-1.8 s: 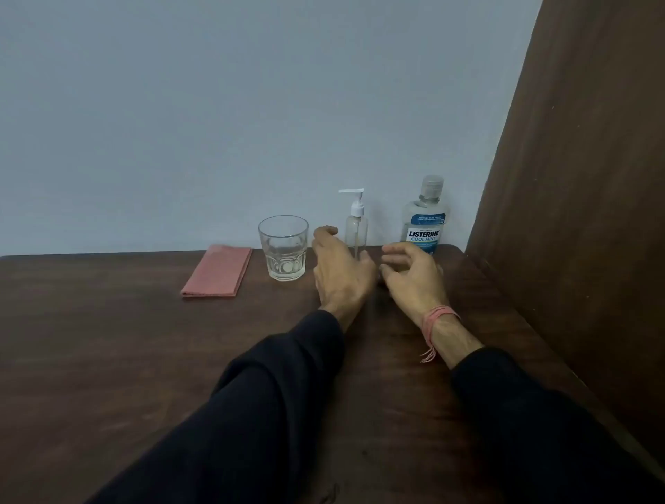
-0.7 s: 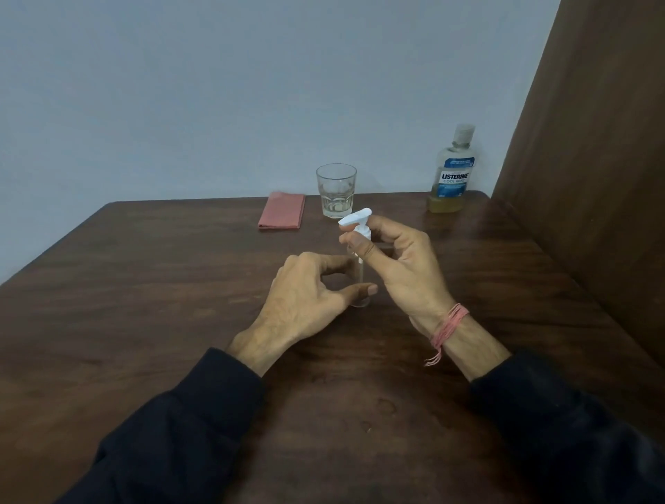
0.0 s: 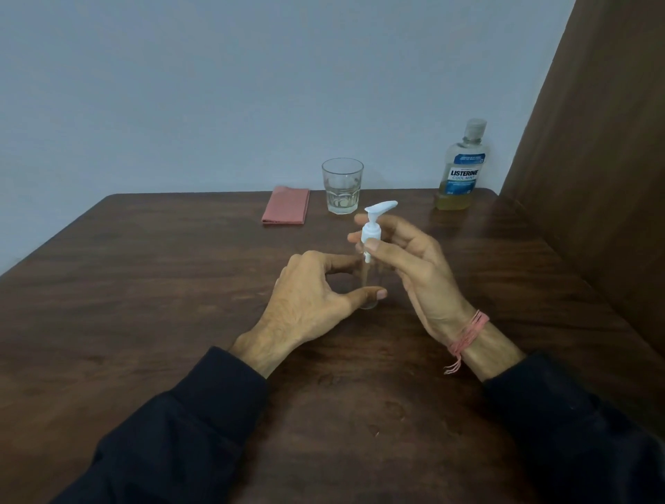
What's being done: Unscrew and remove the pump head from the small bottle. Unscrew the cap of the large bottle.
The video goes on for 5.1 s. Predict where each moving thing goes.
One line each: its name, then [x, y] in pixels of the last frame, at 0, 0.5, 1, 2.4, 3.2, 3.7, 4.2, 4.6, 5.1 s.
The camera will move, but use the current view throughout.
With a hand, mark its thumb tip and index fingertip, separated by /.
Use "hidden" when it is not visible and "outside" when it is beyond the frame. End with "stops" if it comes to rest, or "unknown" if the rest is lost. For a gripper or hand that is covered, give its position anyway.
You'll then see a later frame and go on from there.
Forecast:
small clear plastic bottle: [370, 276] [368, 274] [367, 268] [337, 263] [332, 262] stops
white pump head with tube: [371, 239] [370, 235] [462, 163] [392, 289] [387, 279] [383, 272] stops
large Listerine bottle: [462, 173] [462, 173] [462, 173] [462, 173] [466, 169] [479, 212] [485, 261] stops
translucent bottle cap: [475, 129] [475, 129] [475, 129] [475, 129] [474, 129] [496, 158] [505, 202] [518, 205] [512, 197]
left hand: [381, 288]/[366, 261] [381, 289]/[366, 271] [379, 288]/[360, 274] [356, 287]/[334, 243] [470, 171]/[443, 129] [496, 208]/[470, 189] [501, 252]/[473, 232] [499, 261]/[475, 232] [499, 255]/[473, 225]
right hand: [370, 242]/[362, 224] [371, 237]/[360, 220] [476, 165]/[460, 138] [391, 267]/[401, 259] [467, 177]/[487, 133] [484, 225]/[491, 175] [614, 78]/[486, 137] [536, 62]/[482, 148] [517, 83]/[476, 136]

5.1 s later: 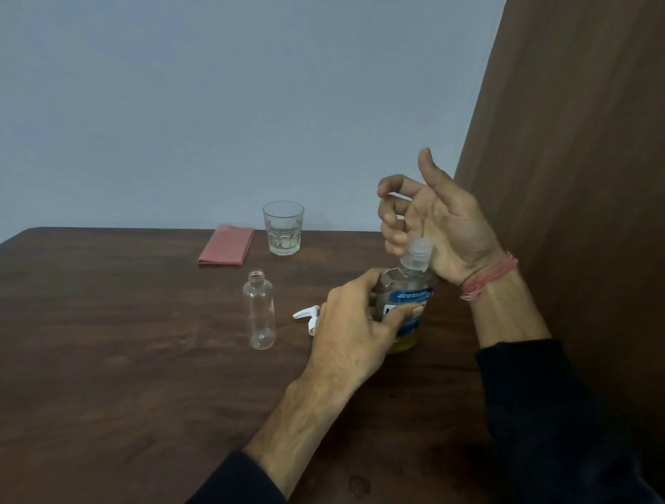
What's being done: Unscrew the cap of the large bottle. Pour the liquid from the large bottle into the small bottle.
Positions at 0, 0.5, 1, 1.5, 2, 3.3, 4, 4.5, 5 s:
large Listerine bottle: [404, 308] [399, 292] [403, 295] [403, 298] [405, 296] [384, 288] [366, 294] [316, 260] [314, 273]
translucent bottle cap: [418, 254] [412, 244] [415, 243] [418, 243] [420, 235] [423, 324] [413, 335] stops
left hand: [416, 305]/[396, 275] [418, 289]/[392, 262] [420, 290]/[398, 263] [418, 293]/[395, 264] [415, 293]/[396, 263] [385, 298]/[370, 262] [275, 302]/[252, 262] [273, 303]/[264, 271] [280, 313]/[268, 279]
right hand: [417, 155]/[386, 197] [369, 178]/[378, 214] [390, 160]/[382, 197] [409, 255]/[410, 236] [414, 259]/[403, 235] [408, 342]/[409, 316] [350, 277]/[353, 241] [298, 268]/[293, 218] [302, 290]/[286, 250]

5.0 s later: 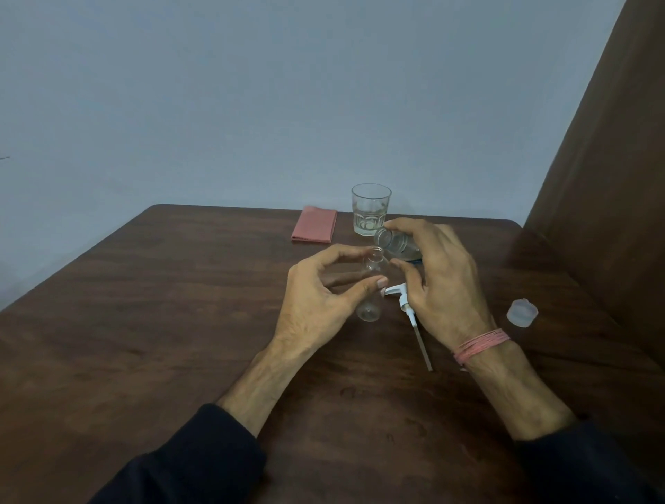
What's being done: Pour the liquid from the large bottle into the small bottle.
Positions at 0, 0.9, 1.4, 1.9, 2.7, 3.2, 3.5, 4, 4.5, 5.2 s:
large Listerine bottle: [414, 249] [446, 248] [448, 244] [451, 240] stops
right hand: [402, 265]/[393, 225] [420, 264]/[400, 234] [424, 263]/[400, 233] stops

